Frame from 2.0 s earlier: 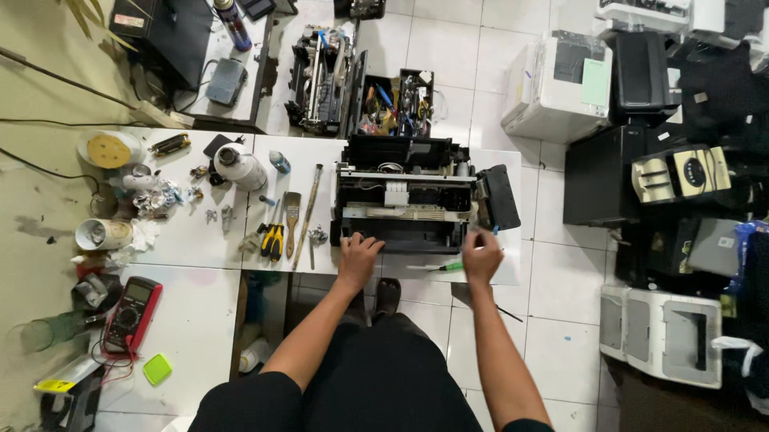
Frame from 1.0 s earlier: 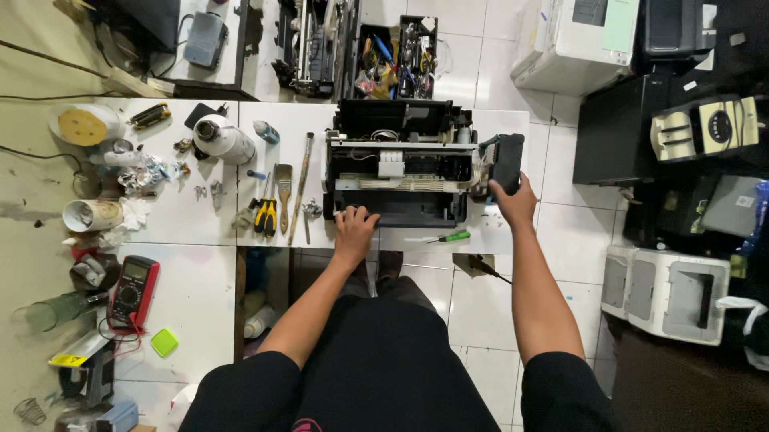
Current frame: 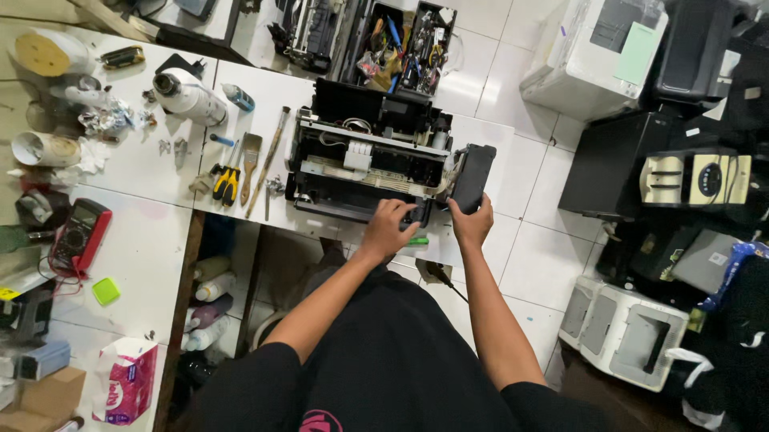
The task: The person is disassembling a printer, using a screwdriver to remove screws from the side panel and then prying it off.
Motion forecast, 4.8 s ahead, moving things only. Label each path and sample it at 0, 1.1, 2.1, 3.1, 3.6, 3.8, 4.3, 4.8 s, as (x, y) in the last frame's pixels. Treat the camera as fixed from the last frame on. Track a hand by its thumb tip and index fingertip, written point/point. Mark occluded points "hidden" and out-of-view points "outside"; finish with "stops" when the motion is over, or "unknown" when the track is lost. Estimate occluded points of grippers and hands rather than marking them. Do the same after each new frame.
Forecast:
black printer side panel: (472, 178) (473, 174) (466, 181) (475, 186) (465, 192) (464, 193) (470, 181) (471, 180)
left hand: (416, 225)/(415, 207) (474, 209)/(459, 169) (455, 222)/(469, 196) (453, 227)/(472, 198) (410, 226)/(418, 218) (412, 227)/(417, 220) (454, 228)/(467, 198) (458, 218)/(468, 194)
right hand: (449, 201)/(480, 193) (470, 210)/(478, 195) (482, 179)/(485, 169) (482, 188)/(489, 183) (477, 189)/(487, 183) (476, 189)/(487, 183) (477, 183)/(485, 177) (479, 188)/(496, 180)

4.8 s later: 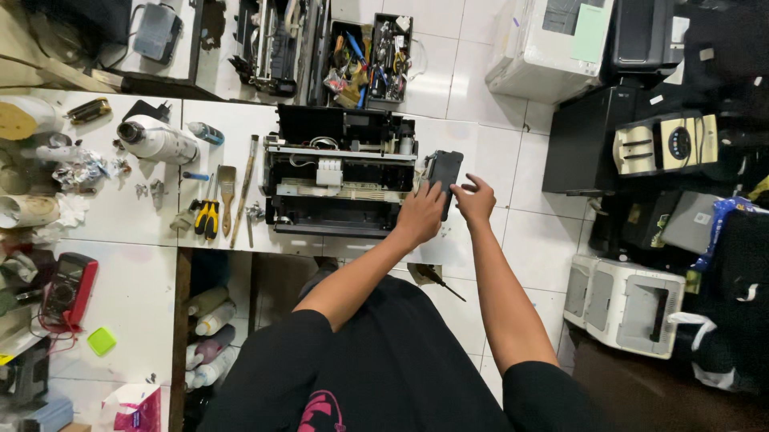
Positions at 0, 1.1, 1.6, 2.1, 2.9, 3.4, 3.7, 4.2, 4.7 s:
left hand: (436, 217)/(442, 192) (435, 223)/(447, 196) (434, 210)/(443, 191) (430, 210)/(441, 174) (427, 217)/(443, 171) (427, 210)/(443, 173) (424, 211)/(437, 186) (362, 217)/(368, 206) (230, 232)/(217, 225)
right hand: (452, 185)/(468, 175) (466, 180)/(451, 157) (457, 188)/(462, 170) (436, 212)/(448, 200) (437, 214)/(452, 162) (439, 211)/(452, 161) (438, 202)/(451, 163) (422, 193)/(431, 175) (334, 190)/(331, 180)

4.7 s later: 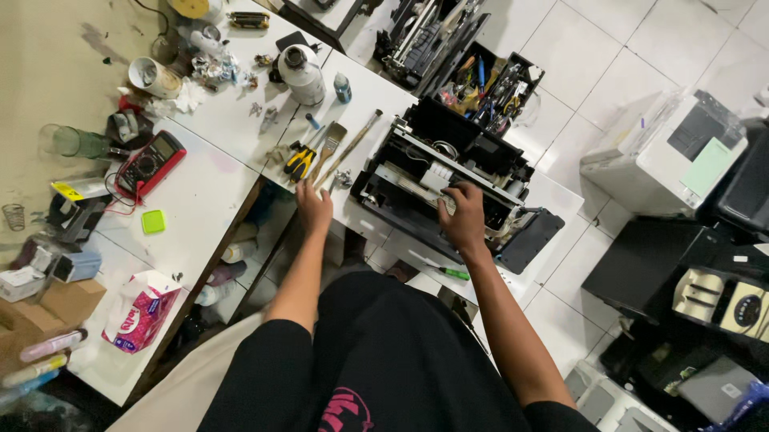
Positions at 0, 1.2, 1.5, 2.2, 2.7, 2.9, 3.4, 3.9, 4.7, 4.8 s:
yellow and black screwdriver: (298, 155) (299, 154) (303, 155) (460, 224) (533, 299) (522, 287) (514, 285) (509, 285) (547, 274) (545, 275)
left hand: (321, 189)/(311, 177) (299, 171)/(287, 163) (307, 173)/(296, 166) (441, 252)/(446, 233) (505, 266)/(521, 260) (502, 268)/(531, 260) (512, 252)/(536, 247) (503, 259)/(530, 242) (516, 246)/(508, 236) (513, 246)/(507, 236)
right hand: (440, 201)/(443, 191) (417, 207)/(418, 199) (420, 207)/(421, 200) (449, 213)/(446, 218) (521, 292)/(529, 290) (511, 283)/(520, 281) (508, 287)/(510, 286) (506, 285)/(509, 285) (539, 264)/(540, 264) (539, 265)/(541, 266)

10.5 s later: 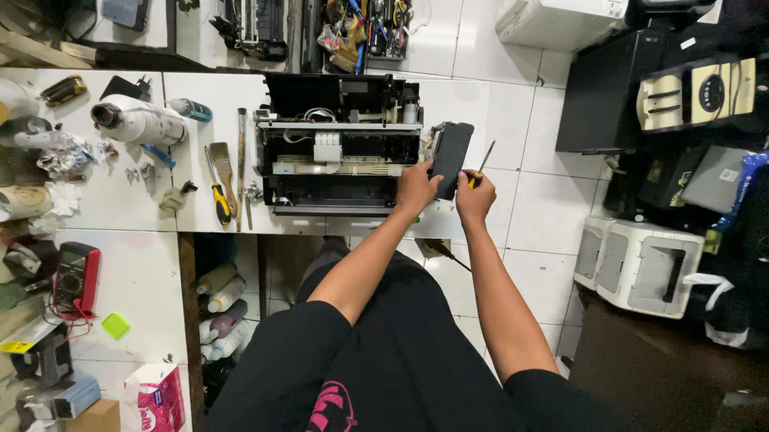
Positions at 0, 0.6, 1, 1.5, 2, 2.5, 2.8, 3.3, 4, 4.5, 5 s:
yellow and black screwdriver: (477, 176) (476, 175) (490, 181) (487, 191) (484, 187) (455, 210) (452, 195) (453, 196) (459, 196) (464, 212) (451, 205)
small metal screw: hidden hidden hidden (465, 179) (464, 173) (441, 145) (446, 157) (442, 164) (441, 162) (440, 190) (434, 194)
left hand: (441, 175)/(432, 160) (445, 157)/(454, 142) (444, 162)/(453, 144) (467, 181)/(467, 168) (462, 175)/(463, 166) (442, 148)/(445, 143) (444, 155)/(447, 153) (442, 166)/(442, 159) (442, 159)/(442, 158) (442, 187)/(441, 192) (436, 191)/(439, 198)
right hand: (464, 173)/(465, 172) (459, 174)/(460, 173) (468, 178)/(472, 175) (465, 187)/(466, 187) (465, 175)/(464, 179) (460, 189)/(445, 192) (453, 193)/(439, 199) (455, 200)/(449, 214) (460, 206)/(459, 193) (464, 219)/(463, 210) (460, 214)/(457, 210)

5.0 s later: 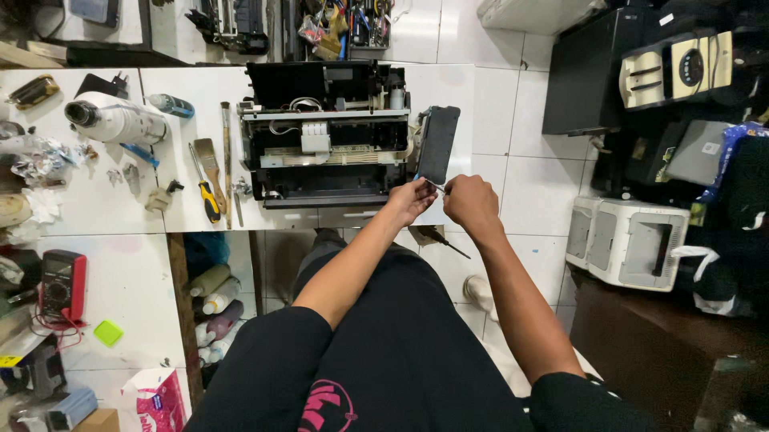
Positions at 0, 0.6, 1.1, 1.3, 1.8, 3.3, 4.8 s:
left hand: (425, 177)/(429, 184) (415, 178)/(417, 170) (414, 176)/(430, 157) (414, 180)/(433, 161) stops
right hand: (451, 197)/(448, 194) (447, 186)/(452, 194) (453, 189)/(454, 184) (447, 183)/(446, 183) (452, 184)/(446, 172) (451, 181)/(449, 173) (446, 179)/(464, 192)

